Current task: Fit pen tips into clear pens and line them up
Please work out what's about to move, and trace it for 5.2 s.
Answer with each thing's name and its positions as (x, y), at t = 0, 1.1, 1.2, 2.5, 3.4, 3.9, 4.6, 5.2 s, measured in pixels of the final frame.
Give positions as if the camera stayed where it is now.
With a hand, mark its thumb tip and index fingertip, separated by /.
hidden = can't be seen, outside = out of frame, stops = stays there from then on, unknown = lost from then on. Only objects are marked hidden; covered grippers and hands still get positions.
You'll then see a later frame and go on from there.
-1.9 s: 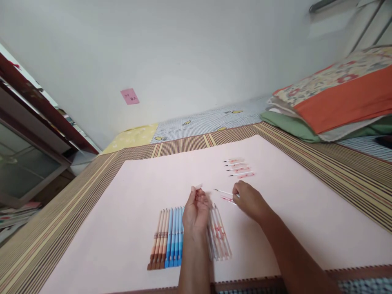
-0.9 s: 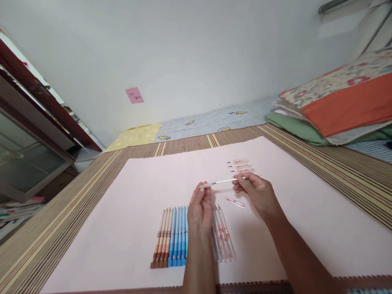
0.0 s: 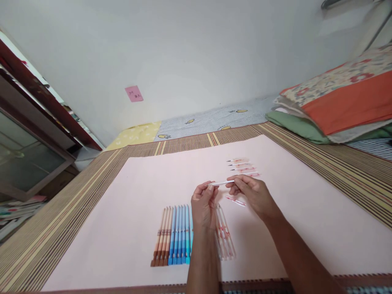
clear pen tip section: (211, 185) (201, 182) (203, 182) (208, 187) (212, 188) (213, 190) (217, 189) (215, 187)
white pen refill with black tip: (222, 183) (207, 176) (209, 177) (218, 185) (220, 187) hidden hidden hidden
clear pink-patterned pen barrel: (236, 201) (235, 199) (235, 199) (241, 184) (238, 187) (234, 192) stops
left hand: (213, 184)/(209, 183) (198, 186)/(198, 184) (200, 186)/(199, 184) (204, 183)/(205, 189) (210, 184)/(210, 188) (215, 188)/(212, 181) (213, 184)/(213, 187) (218, 187)/(214, 183)
right hand: (234, 178)/(228, 181) (239, 201)/(239, 201) (240, 201)/(239, 202) (235, 185)/(233, 185) (232, 187)/(230, 188) (231, 190)/(227, 196) (232, 191)/(230, 197) (233, 191)/(233, 199)

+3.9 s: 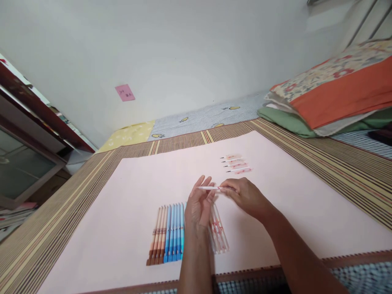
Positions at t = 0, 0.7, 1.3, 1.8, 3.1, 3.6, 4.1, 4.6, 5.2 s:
clear pen tip section: (205, 188) (209, 187) (207, 184) (209, 184) (195, 183) (196, 183) (203, 183) (221, 200) (220, 207)
clear pink-patterned pen barrel: (225, 189) (226, 188) (224, 188) (225, 188) (214, 190) (214, 194) (222, 202) (235, 221) (231, 229)
left hand: (207, 186)/(204, 179) (205, 181)/(205, 184) (209, 185)/(206, 181) (209, 184)/(206, 181) (195, 180)/(197, 182) (199, 181)/(199, 181) (209, 184)/(207, 181) (182, 181)/(184, 181) (184, 183)/(186, 181)
right hand: (222, 186)/(219, 192) (223, 188)/(222, 193) (224, 187)/(225, 195) (224, 187)/(226, 196) (224, 185)/(215, 184) (221, 202)/(214, 193) (215, 198)/(217, 197) (231, 216)/(228, 210) (228, 222)/(224, 213)

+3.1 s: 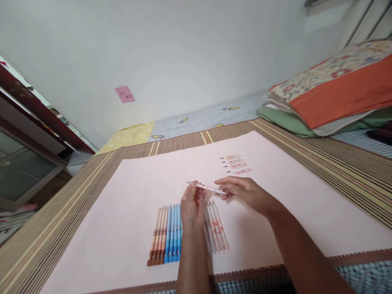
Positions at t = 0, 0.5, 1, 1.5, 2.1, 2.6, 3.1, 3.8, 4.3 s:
clear pen tip section: (195, 184) (196, 183) (203, 183) (221, 200) (220, 208) stops
clear pink-patterned pen barrel: (214, 190) (213, 194) (222, 203) (235, 222) (231, 229) (227, 231) stops
left hand: (196, 181)/(197, 182) (199, 181)/(199, 181) (209, 184)/(207, 181) (182, 182)/(184, 181) (185, 183)/(187, 182) (186, 184)/(187, 182) (188, 185)/(190, 182) (190, 184)/(191, 182) (191, 184)/(192, 182)
right hand: (224, 185)/(215, 185) (221, 202)/(214, 193) (215, 198)/(217, 198) (231, 216)/(228, 210) (229, 222)/(224, 213) (228, 224)/(222, 214) (228, 224)/(221, 214) (231, 227)/(220, 213) (231, 227)/(220, 214)

